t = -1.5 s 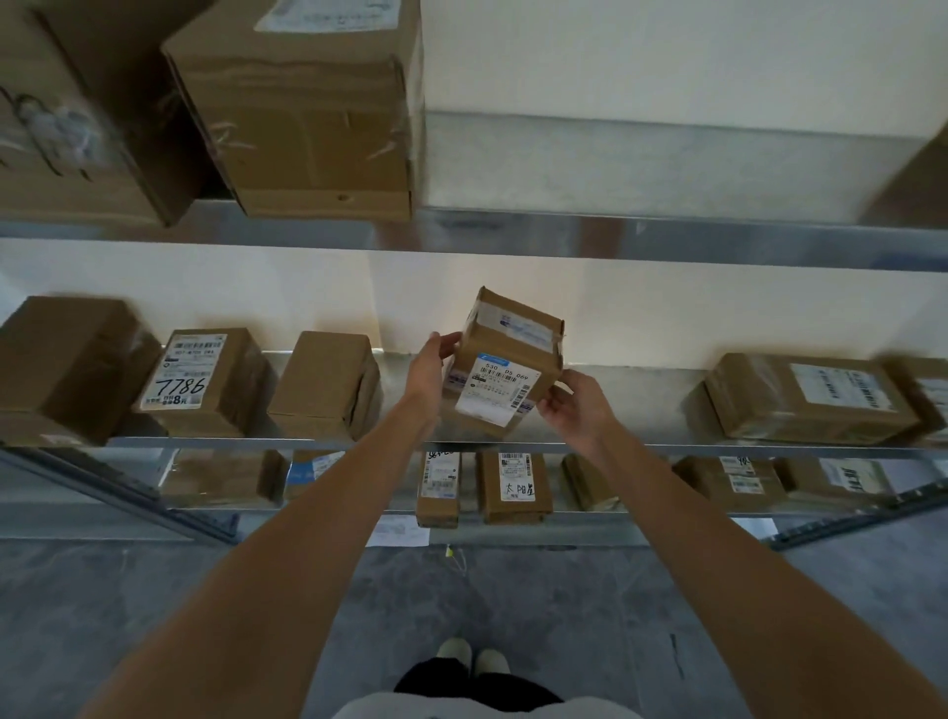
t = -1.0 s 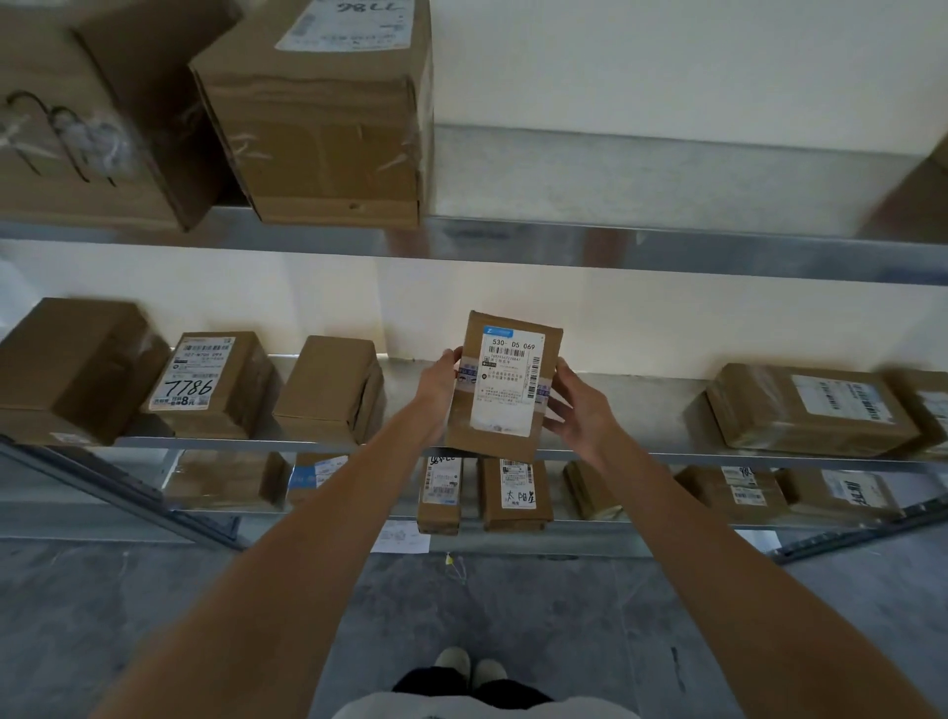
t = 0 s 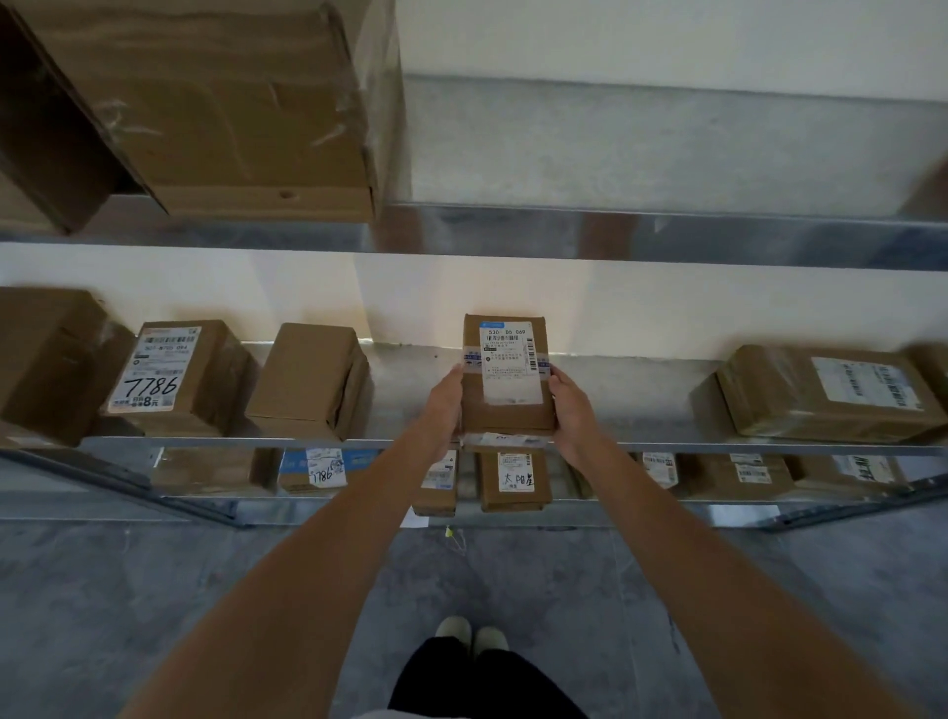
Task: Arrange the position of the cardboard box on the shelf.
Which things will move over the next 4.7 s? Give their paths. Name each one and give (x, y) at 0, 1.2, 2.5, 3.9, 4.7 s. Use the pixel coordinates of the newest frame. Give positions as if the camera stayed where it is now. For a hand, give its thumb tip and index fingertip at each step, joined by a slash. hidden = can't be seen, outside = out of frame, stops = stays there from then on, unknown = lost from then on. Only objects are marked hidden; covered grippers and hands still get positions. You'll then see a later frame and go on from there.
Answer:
small cardboard box marked 3644: (308, 381) (302, 378) (315, 362) (330, 379) (331, 378)
left hand: (462, 365)/(483, 376) (269, 357)/(291, 371) (269, 341)/(292, 355) (277, 367)/(300, 375) (92, 351)/(127, 366)
right hand: (548, 380)/(531, 364) (326, 375)/(351, 369) (365, 347)/(355, 356) (358, 374)/(348, 386) (195, 364)/(206, 374)

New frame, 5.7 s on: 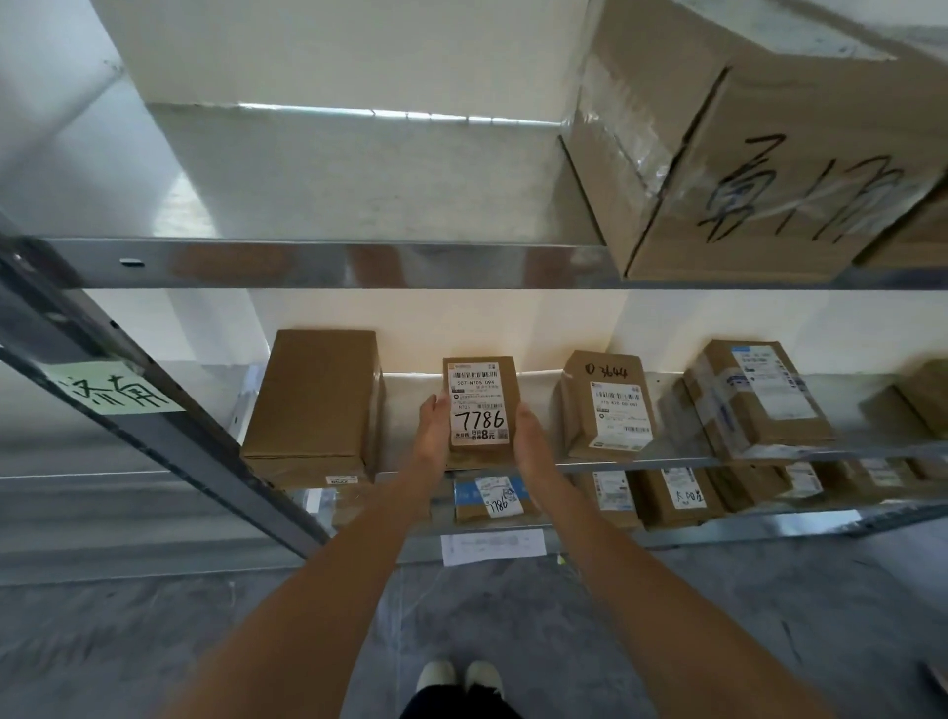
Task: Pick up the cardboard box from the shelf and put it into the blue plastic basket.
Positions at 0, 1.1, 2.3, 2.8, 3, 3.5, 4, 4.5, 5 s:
wide cardboard box with 超期 note and yellow logo: (314, 406) (372, 402) (378, 383) (371, 407) (371, 402) (381, 388) (422, 429) (409, 354) (382, 395)
left hand: (444, 392)/(462, 400) (306, 395)/(317, 395) (269, 357)/(316, 360) (265, 382)/(329, 392) (275, 382)/(341, 396) (275, 370)/(317, 390) (349, 403)/(360, 409) (370, 391)/(371, 388) (294, 393)/(349, 395)
right hand: (521, 400)/(498, 414) (407, 397)/(397, 415) (439, 363)/(415, 378) (427, 364)/(410, 391) (411, 354)/(402, 375) (402, 383)/(409, 351) (444, 372)/(443, 386) (431, 355)/(454, 354) (413, 384)/(427, 355)

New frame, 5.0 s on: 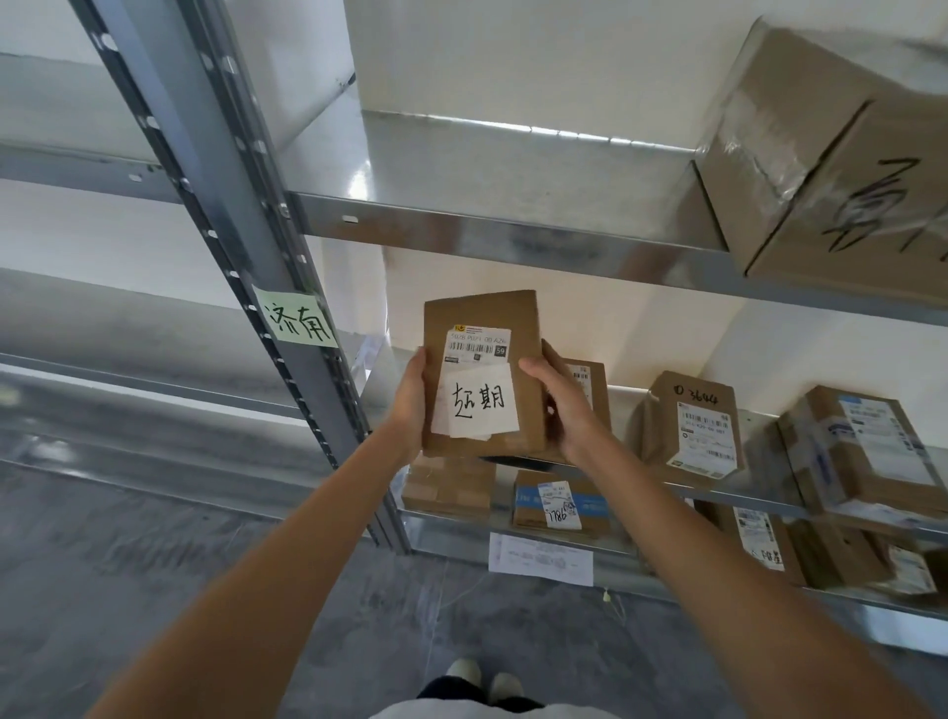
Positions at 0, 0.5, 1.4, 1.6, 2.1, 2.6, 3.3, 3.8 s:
wide cardboard box with 超期 note and yellow logo: (483, 374) (490, 374) outside outside outside outside outside outside
left hand: (419, 352)/(460, 364) (429, 347)/(458, 350) (889, 517)/(908, 538) outside outside outside outside outside
right hand: (517, 362)/(530, 344) (554, 354)/(515, 364) outside outside outside outside unknown

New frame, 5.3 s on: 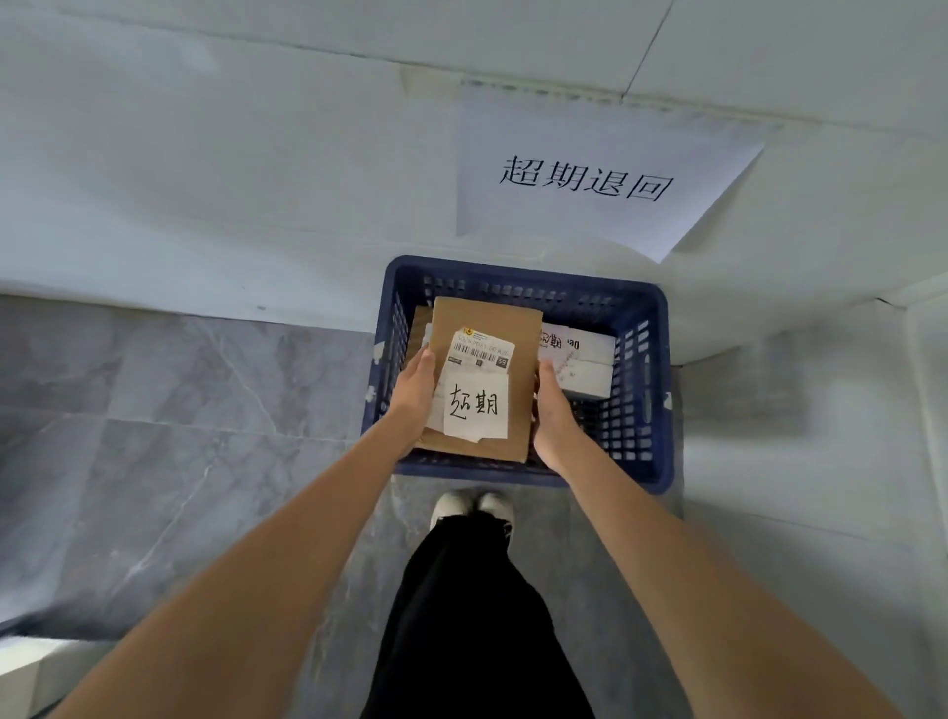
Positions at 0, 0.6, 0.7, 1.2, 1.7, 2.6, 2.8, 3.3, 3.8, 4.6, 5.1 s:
wide cardboard box with 超期 note and yellow logo: (477, 379) (449, 351) (446, 346) (441, 346) stops
left hand: (425, 351)/(439, 354) (414, 326)/(419, 338) (412, 320)/(417, 334) (416, 315)/(403, 318) (445, 345)/(410, 323) outside unknown
right hand: (544, 360)/(511, 370) (492, 338)/(474, 350) (487, 334)/(470, 347) (485, 335)/(475, 345) (507, 354)/(521, 341) outside unknown

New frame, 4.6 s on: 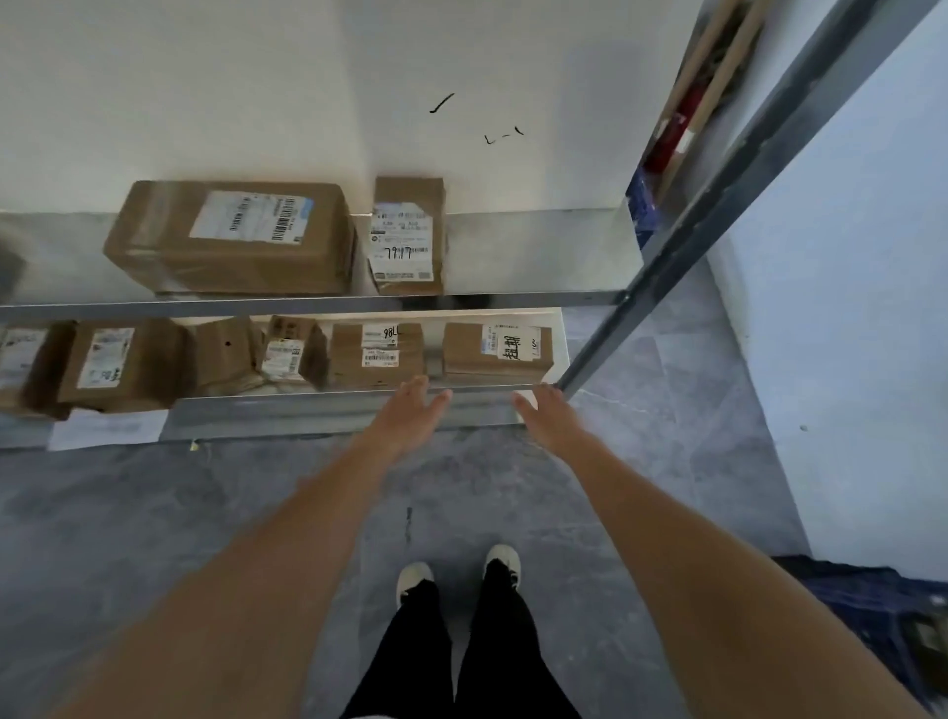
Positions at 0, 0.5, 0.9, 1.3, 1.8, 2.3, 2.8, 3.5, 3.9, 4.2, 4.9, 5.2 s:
long narrow cardboard box with 超期 label: (498, 350) (498, 350) (496, 350) (499, 352) (520, 384) (670, 454) outside outside outside outside stops
left hand: (451, 388)/(425, 374) (455, 346)/(460, 346) (460, 338)/(442, 343) (454, 338)/(454, 346) (468, 355)/(468, 363) (629, 392)/(626, 404) outside outside outside outside outside outside
right hand: (513, 393)/(528, 391) (552, 330)/(535, 342) (548, 340)/(555, 342) (544, 342)/(542, 347) (587, 380)/(579, 385) (779, 491)/(734, 487) outside outside outside outside outside outside

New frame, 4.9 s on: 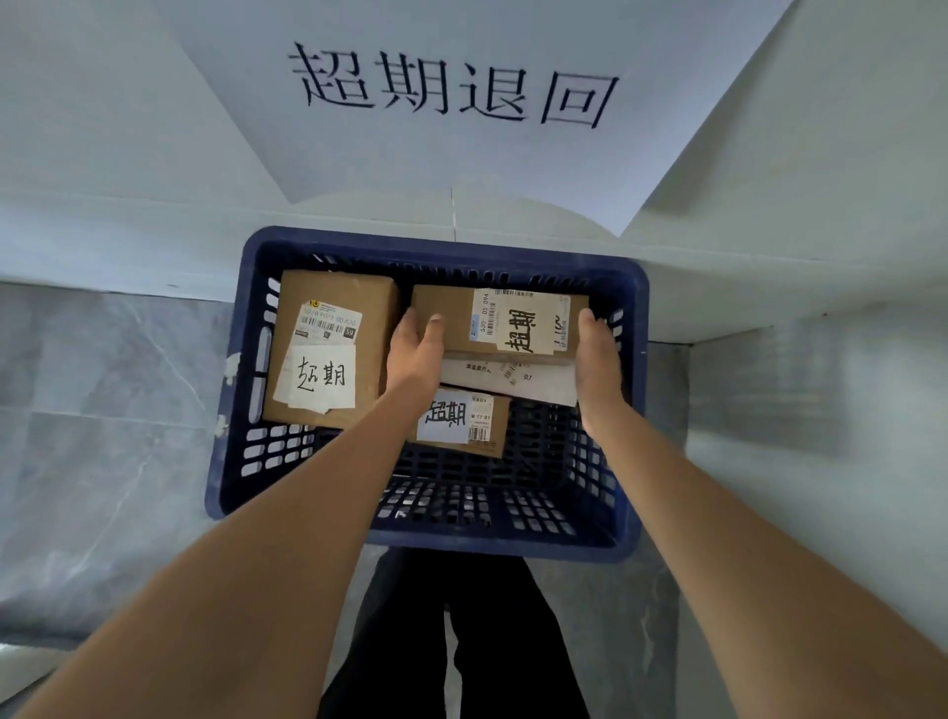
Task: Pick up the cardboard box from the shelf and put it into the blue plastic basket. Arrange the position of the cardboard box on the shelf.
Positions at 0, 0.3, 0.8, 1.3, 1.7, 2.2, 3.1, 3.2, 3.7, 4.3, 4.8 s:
left hand: (435, 312)/(409, 304) (438, 344)/(391, 291) outside outside unknown
right hand: (583, 309)/(573, 318) (562, 335)/(569, 346) (166, 666)/(276, 508) outside outside outside outside outside outside outside outside

